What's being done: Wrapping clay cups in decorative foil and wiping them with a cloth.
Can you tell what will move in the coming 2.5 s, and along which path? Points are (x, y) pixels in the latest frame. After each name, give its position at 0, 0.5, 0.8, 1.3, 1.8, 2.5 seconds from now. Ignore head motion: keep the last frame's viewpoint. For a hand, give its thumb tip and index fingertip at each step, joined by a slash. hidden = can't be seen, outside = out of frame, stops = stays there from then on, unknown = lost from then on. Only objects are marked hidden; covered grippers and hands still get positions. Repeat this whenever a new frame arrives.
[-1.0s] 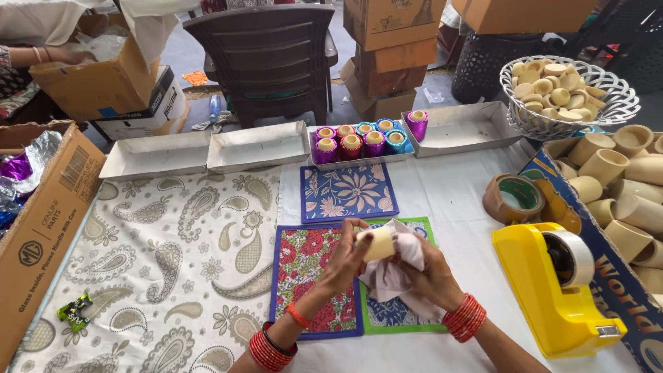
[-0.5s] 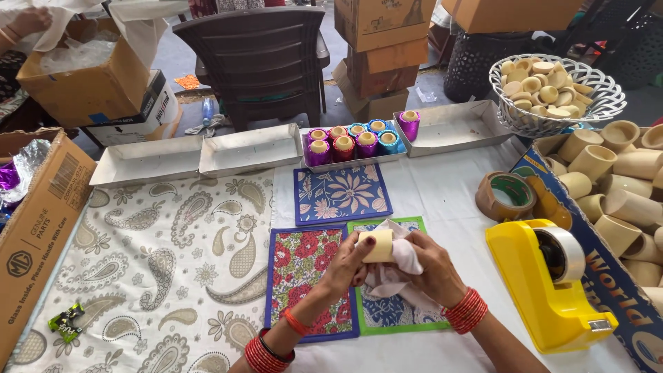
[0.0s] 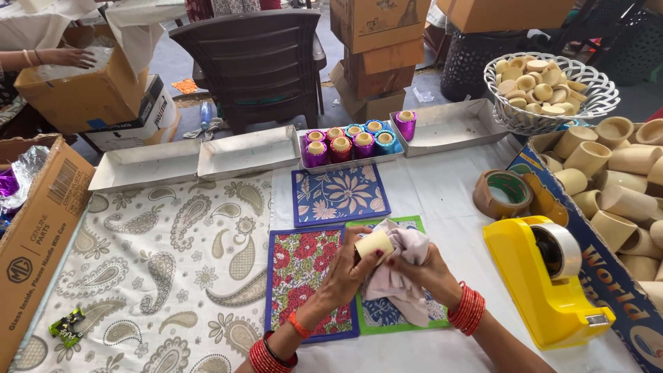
pale pink wiping cloth: (401, 268) (398, 269) (393, 265) (404, 253) (391, 260) (394, 269)
left hand: (377, 252)/(371, 235) (367, 242)/(364, 236) (356, 238)/(366, 244) (346, 234)/(364, 257) (355, 240)/(364, 246) (362, 241)/(368, 240)
right hand: (391, 261)/(387, 248) (388, 262)/(387, 239) (381, 273)/(386, 253) (382, 267)/(408, 240) (384, 273)/(388, 249) (384, 280)/(384, 257)

